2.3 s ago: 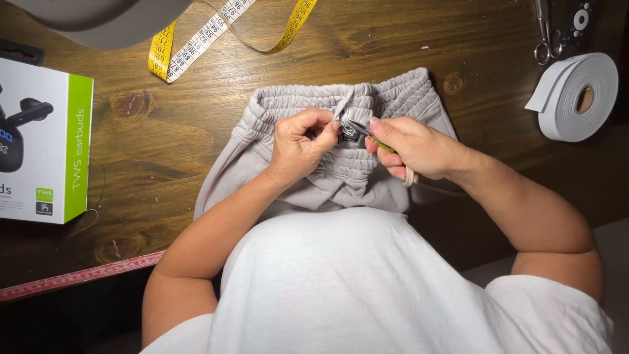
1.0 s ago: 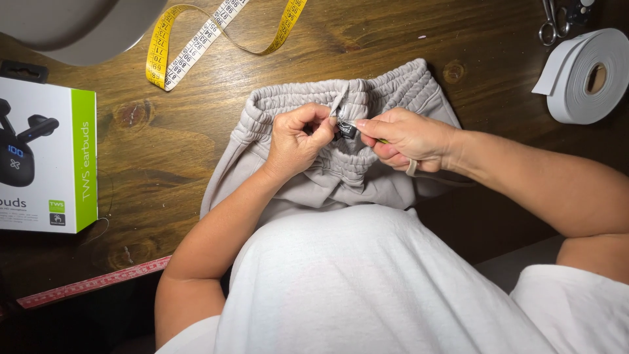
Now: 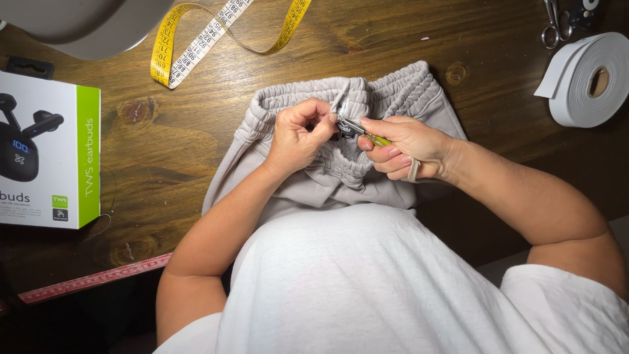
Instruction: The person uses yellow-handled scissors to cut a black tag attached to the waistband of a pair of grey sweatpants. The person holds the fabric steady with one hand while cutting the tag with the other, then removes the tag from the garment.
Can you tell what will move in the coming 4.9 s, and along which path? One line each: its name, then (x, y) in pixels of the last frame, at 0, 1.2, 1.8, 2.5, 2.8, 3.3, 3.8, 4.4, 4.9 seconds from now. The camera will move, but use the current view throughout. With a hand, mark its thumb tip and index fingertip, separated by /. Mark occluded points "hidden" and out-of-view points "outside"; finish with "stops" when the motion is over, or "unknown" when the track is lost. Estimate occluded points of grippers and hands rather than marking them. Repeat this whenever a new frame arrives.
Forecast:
yellow-handled thread scissors: (370, 136) (368, 134) (367, 136) (367, 134) (362, 137) (380, 115) (368, 99) (376, 118) (369, 124)
left hand: (333, 116)/(336, 121) (332, 116)/(336, 121) (332, 115)/(335, 121) (333, 114)/(333, 124) (333, 113)/(335, 122) (327, 112)/(328, 120) (340, 123)/(325, 124) (326, 118)/(323, 126) (323, 101)/(319, 103)
right hand: (361, 121)/(368, 146) (361, 119)/(368, 146) (359, 121)/(365, 146) (358, 117)/(366, 143) (357, 122)/(366, 148) (354, 127)/(366, 105) (349, 112)/(358, 94) (352, 111)/(365, 113) (349, 116)/(360, 120)

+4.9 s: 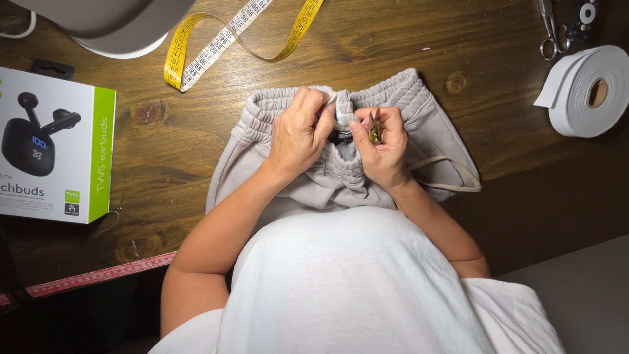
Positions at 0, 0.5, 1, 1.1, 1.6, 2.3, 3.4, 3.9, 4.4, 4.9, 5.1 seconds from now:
grey sweatpants: (336, 171) (332, 175) (333, 178) (334, 177) (332, 180) (339, 180) (354, 193) stops
yellow-handled thread scissors: (374, 128) (358, 102) (367, 105) (363, 109) (359, 110) (363, 131) (290, 173) (331, 185) (343, 180) (414, 120) (389, 97)
left hand: (331, 105)/(327, 106) (328, 102)/(326, 114) (329, 102)/(324, 112) (332, 106)/(326, 107) (332, 115)/(335, 107) (333, 125)/(327, 128) (481, 269)/(461, 255) (484, 269)/(463, 263) (475, 282)/(458, 270) (423, 218)/(397, 217) (350, 98)/(314, 102)
right hand: (356, 120)/(366, 124) (343, 110)/(357, 88) (344, 117)/(363, 92) (342, 118)/(357, 93) (335, 120)/(345, 109) (341, 125)/(347, 126) (283, 188)/(268, 199) (317, 203)/(305, 218) (328, 197)/(324, 215) (399, 109)/(375, 121) (369, 100)/(363, 95)

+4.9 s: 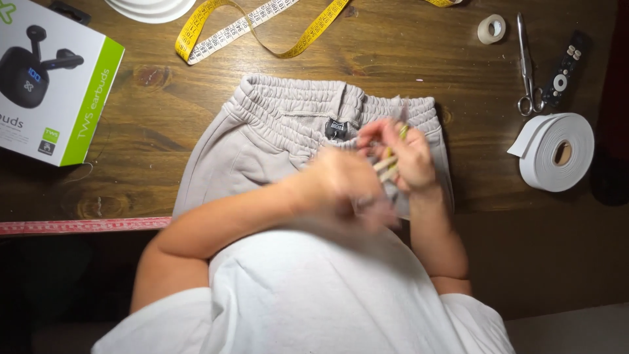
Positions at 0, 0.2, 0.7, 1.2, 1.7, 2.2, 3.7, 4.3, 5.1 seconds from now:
grey sweatpants: (310, 148) (310, 148) (323, 155) (304, 159) (277, 170) (296, 168) (301, 173) (302, 173) (350, 173)
yellow-handled thread scissors: (399, 136) (380, 112) (363, 108) (361, 90) (359, 121) (357, 129) (359, 142) (367, 146) (455, 205)
left hand: (389, 215)/(366, 211) (345, 104)/(311, 101) (322, 100)/(322, 103) (323, 128)/(309, 108) (326, 114)/(328, 113) (318, 121)/(319, 115) (321, 119)/(325, 109) (314, 118)/(332, 121) (339, 117)/(334, 114)
right hand: (387, 122)/(364, 130) (362, 111)/(358, 107) (345, 105)/(355, 87) (338, 96)/(341, 87) (343, 122)/(346, 113) (341, 129)/(351, 116) (335, 140)/(353, 131) (355, 143)/(357, 138) (452, 193)/(451, 199)

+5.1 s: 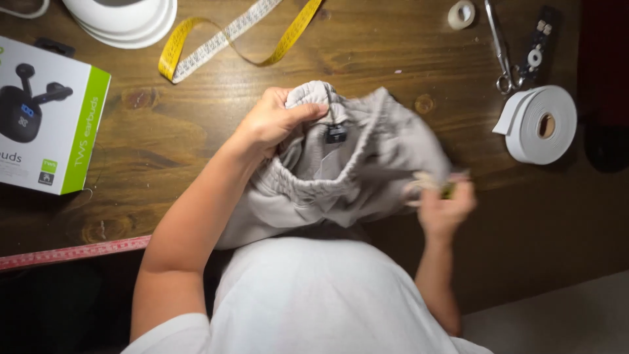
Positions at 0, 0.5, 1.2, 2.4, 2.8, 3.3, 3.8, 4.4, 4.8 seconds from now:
grey sweatpants: (339, 167) (384, 112) (345, 92) (333, 84) (333, 84) (333, 84) (333, 84) (333, 84) (340, 85)
yellow-handled thread scissors: (449, 187) outside (312, 107) (293, 136) (291, 114) (289, 89) (281, 80) (315, 80) (310, 85)
white paper tag with yellow logo: hidden hidden hidden (263, 68) (271, 70) hidden hidden (101, 26) (133, 71)
left hand: (324, 114)/(319, 112) (305, 91)/(306, 75) (267, 97)/(271, 94) (239, 84)/(240, 78) (261, 82)/(267, 82) (243, 61)/(247, 68) (244, 52)/(244, 69) (134, 59)/(131, 35) (273, 83)/(265, 86)
right hand: (444, 176)/(444, 182) outside (289, 116)/(309, 86) (294, 126)/(281, 136) (284, 119)/(297, 109) (278, 96)/(304, 99) (274, 85)/(303, 94) (290, 92)/(302, 64) (289, 86)/(302, 89)

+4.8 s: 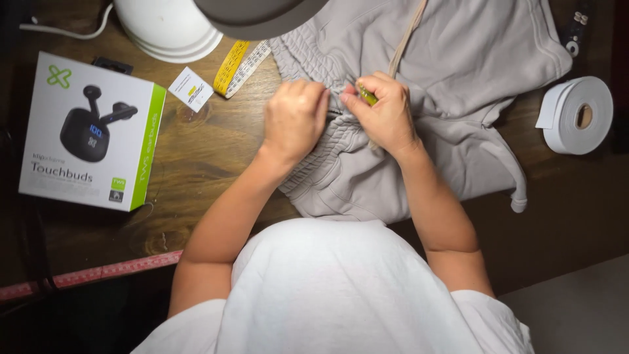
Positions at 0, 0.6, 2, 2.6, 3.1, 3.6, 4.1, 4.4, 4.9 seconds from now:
grey sweatpants: (423, 103) (419, 108) (407, 105) (411, 109) (408, 109) (416, 105) (414, 106) (411, 101) (412, 101)
yellow-handled thread scissors: (365, 94) (337, 129) (343, 121) (343, 109) (366, 119) (394, 131) (397, 127) (399, 123) (393, 125)
left hand: (328, 94)/(319, 97) (317, 105)/(320, 106) (319, 114)/(314, 115) (308, 107)/(308, 108) (326, 113)/(319, 109) (351, 117)/(349, 119) (203, 108)/(202, 110) (195, 108)/(183, 97) (235, 100)/(195, 64)
right hand: (343, 96)/(356, 99) (339, 113)/(321, 127) (343, 103)/(335, 132) (336, 115)/(344, 100) (351, 132)/(361, 116) (372, 132)/(381, 130) (372, 132)/(383, 129) stops

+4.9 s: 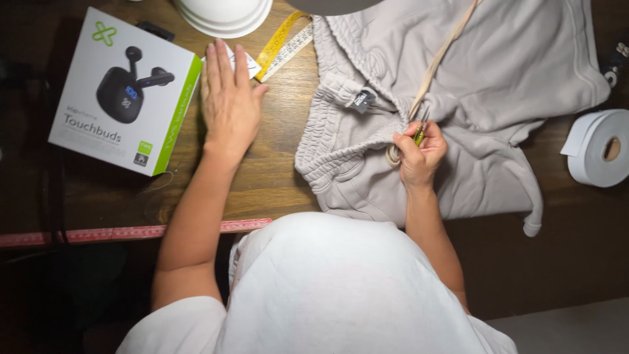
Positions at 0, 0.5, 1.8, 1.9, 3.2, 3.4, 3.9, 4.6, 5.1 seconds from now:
grey sweatpants: (447, 108) (450, 118) stops
yellow-handled thread scissors: (420, 131) (412, 136) (401, 124) (396, 123) (382, 149) (382, 147) (381, 147) (377, 152) (377, 151)
white paper tag with black script and string: (243, 64) (213, 79) stops
left hand: (267, 84)/(234, 43) (340, 104)/(316, 61) (357, 107)/(347, 80) (357, 109)/(349, 83) (368, 125)/(348, 96) (367, 125)/(346, 97) (368, 126)/(345, 81) (363, 112)/(346, 84) (364, 115)/(346, 85)
right hand: (397, 134)/(411, 137) (397, 132)/(403, 131) (384, 118)/(391, 112) (383, 118)/(390, 113) (393, 134)/(367, 151) (392, 132)/(372, 149) (388, 132)/(371, 151) (387, 139)/(364, 156) (387, 137)/(365, 156)

